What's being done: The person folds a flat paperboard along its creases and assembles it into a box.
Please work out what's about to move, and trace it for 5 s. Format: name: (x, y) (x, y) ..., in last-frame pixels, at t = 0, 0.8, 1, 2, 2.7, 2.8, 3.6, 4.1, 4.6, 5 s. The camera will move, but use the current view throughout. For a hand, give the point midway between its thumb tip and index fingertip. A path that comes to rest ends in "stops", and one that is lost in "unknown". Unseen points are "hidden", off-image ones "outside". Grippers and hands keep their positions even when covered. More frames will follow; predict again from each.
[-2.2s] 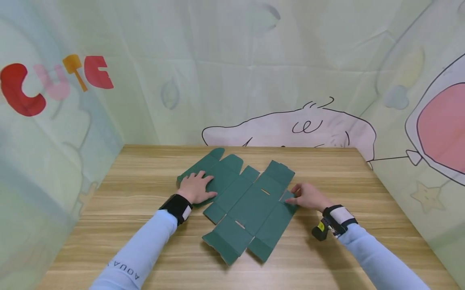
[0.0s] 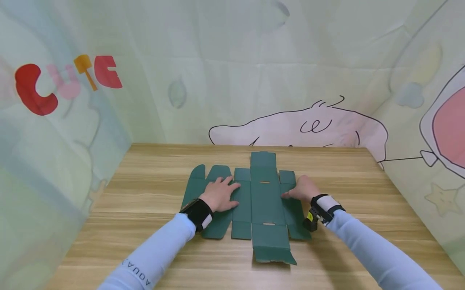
green paperboard box blank: (246, 201) (246, 201) (246, 200) (253, 195) (257, 194) (258, 193) (258, 195) (260, 201) (262, 199) (263, 196)
left hand: (245, 193) (247, 195) (247, 194) (234, 184) (233, 187) (233, 187) (236, 189) (237, 184) (238, 173) (242, 163)
right hand: (293, 195) (295, 191) (294, 188) (298, 174) (298, 168) (297, 167) (290, 171) (284, 167) (282, 161) (276, 155)

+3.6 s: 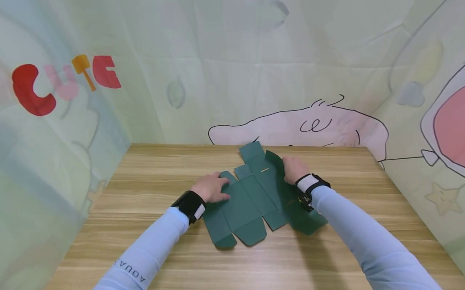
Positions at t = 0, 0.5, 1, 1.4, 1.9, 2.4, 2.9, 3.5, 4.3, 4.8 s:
left hand: (235, 189) (237, 183) (238, 173) (241, 162) (245, 153) (248, 154) (252, 155) (252, 155) (251, 156) (245, 160)
right hand: (290, 171) (284, 167) (281, 161) (276, 155) (270, 153) stops

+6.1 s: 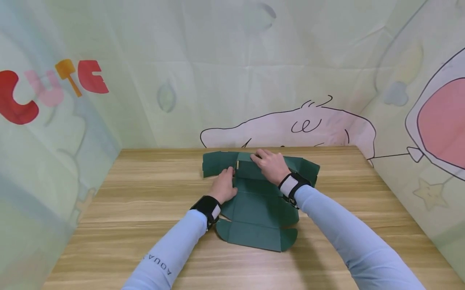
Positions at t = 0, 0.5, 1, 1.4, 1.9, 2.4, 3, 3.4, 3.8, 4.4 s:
left hand: (241, 180) (243, 179) (243, 178) (243, 179) (241, 182) (225, 156) (224, 166) (232, 170) (234, 172) (242, 179)

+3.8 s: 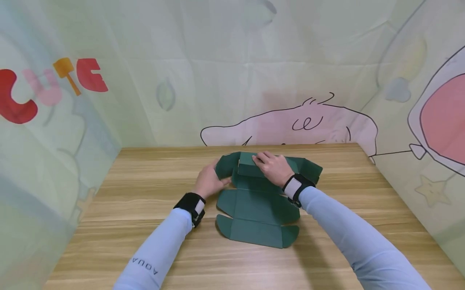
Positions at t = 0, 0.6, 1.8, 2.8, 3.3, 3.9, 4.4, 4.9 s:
green paperboard box blank: (259, 188) (258, 188) (258, 188) (254, 187) (253, 187) (251, 187) stops
left hand: (234, 170) (242, 177) (248, 171) (245, 167) (243, 167) (237, 164) stops
right hand: (259, 160) (260, 159) (258, 161) (252, 161) (251, 162) (248, 161) stops

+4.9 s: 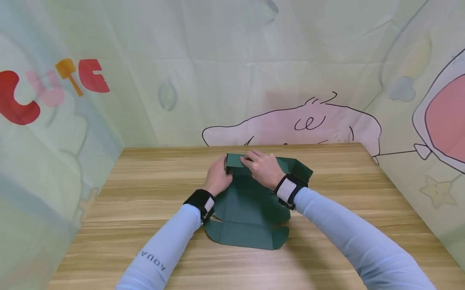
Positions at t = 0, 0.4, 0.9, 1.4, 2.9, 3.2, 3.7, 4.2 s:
left hand: (236, 165) (235, 166) (235, 165) (239, 166) (244, 171) (246, 168) (239, 166) (235, 164)

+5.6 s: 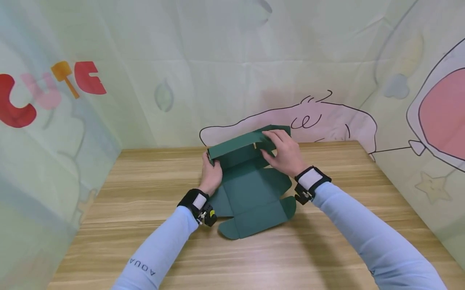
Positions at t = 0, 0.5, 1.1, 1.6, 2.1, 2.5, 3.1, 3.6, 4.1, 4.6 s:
right hand: (267, 141) (263, 139) (262, 139) (263, 139) (262, 139) (263, 139) (279, 142) (277, 152) (270, 152) (266, 152)

